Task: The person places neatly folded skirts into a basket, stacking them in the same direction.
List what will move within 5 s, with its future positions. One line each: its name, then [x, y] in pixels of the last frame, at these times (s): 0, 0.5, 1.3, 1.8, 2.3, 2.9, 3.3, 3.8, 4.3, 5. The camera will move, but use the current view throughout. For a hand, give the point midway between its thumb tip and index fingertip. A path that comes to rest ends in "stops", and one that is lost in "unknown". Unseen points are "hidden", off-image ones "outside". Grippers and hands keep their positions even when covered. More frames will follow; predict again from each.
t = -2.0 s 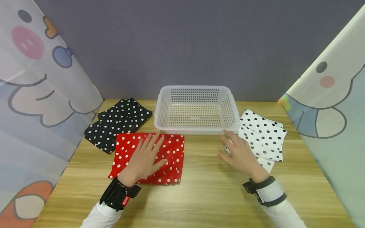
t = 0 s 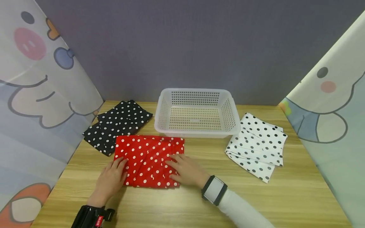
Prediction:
red polka-dot skirt: [148, 161] [150, 162] [164, 164] [176, 165] [185, 165] [195, 166] stops
left hand: [122, 171] [124, 172] [140, 174] [150, 175] [160, 176] [171, 176] [174, 176] [173, 170] [169, 167] [169, 169]
right hand: [166, 173] [170, 174] [186, 174] [197, 175] [208, 175] [219, 175] [221, 175] [230, 171] [228, 173] [228, 175]

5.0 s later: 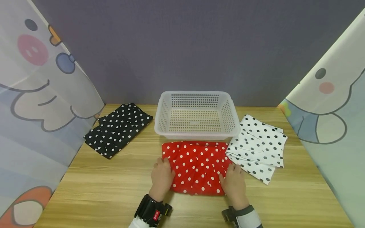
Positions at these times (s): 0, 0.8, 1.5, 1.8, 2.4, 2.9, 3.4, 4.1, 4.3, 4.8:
red polka-dot skirt: [196, 168] [196, 168] [197, 168] [198, 169] [200, 159] [199, 147] [199, 134] [199, 116] [199, 112] [197, 109]
left hand: [169, 171] [169, 172] [168, 172] [169, 174] [169, 164] [169, 151] [169, 136] [170, 117] [171, 114] [172, 111]
right hand: [228, 177] [224, 172] [226, 173] [229, 176] [231, 167] [230, 154] [229, 139] [228, 118] [228, 113] [225, 110]

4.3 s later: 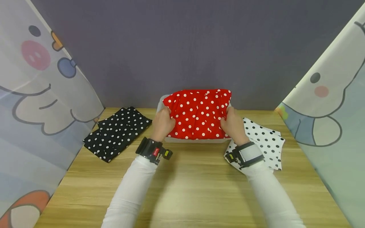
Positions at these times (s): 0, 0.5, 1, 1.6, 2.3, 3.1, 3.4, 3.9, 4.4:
red polka-dot skirt: [197, 115] [196, 112] [196, 113] [195, 118] [195, 123] stops
left hand: [170, 117] [171, 114] [173, 111] [175, 116] [174, 118] [175, 121] [176, 121] [176, 125] [175, 140]
right hand: [226, 116] [223, 113] [221, 113] [217, 117] [215, 123] [211, 120] [211, 120] [213, 125] [219, 140]

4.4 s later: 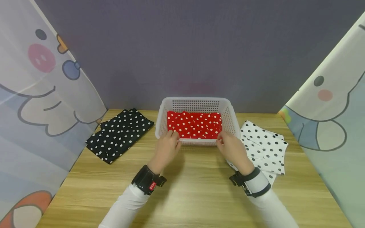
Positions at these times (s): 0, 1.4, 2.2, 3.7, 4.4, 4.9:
white polka-dot skirt: [258, 155] [258, 154] [263, 154] [272, 158] [271, 163] [270, 169]
left hand: [176, 142] [175, 169] [175, 171] [178, 172] [190, 174] [206, 175]
right hand: [220, 143] [258, 150] [261, 149] [265, 156] [266, 166] [266, 173]

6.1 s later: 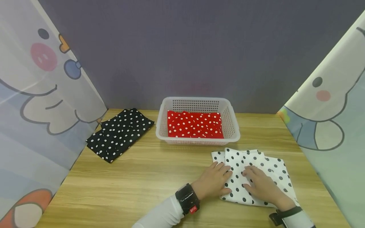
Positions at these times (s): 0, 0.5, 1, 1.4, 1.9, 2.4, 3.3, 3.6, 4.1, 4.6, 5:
white polka-dot skirt: [253, 178] [248, 178] [238, 178] [227, 177] [214, 175] [206, 175] [199, 173] stops
left hand: [234, 186] [225, 188] [215, 189] [204, 187] [190, 185] [182, 184] [172, 180] [172, 180] [172, 176] [167, 176] [167, 176]
right hand: [246, 185] [245, 180] [267, 181] [254, 182] [241, 180] [233, 180] [223, 179] [223, 179] [226, 176] [230, 177] [229, 179]

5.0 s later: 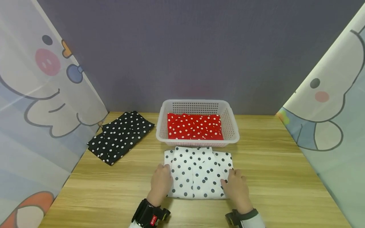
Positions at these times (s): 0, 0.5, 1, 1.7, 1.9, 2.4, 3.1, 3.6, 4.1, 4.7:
white polka-dot skirt: [199, 174] [199, 174] [198, 173] [198, 175] [199, 175] [200, 176] [201, 157] [201, 141] [199, 131] [199, 121]
left hand: [167, 177] [167, 178] [168, 178] [166, 182] [166, 184] [166, 187] [167, 166] [169, 148] [169, 136] [171, 124]
right hand: [229, 180] [229, 181] [229, 180] [229, 183] [231, 185] [234, 188] [234, 167] [232, 149] [230, 137] [229, 125]

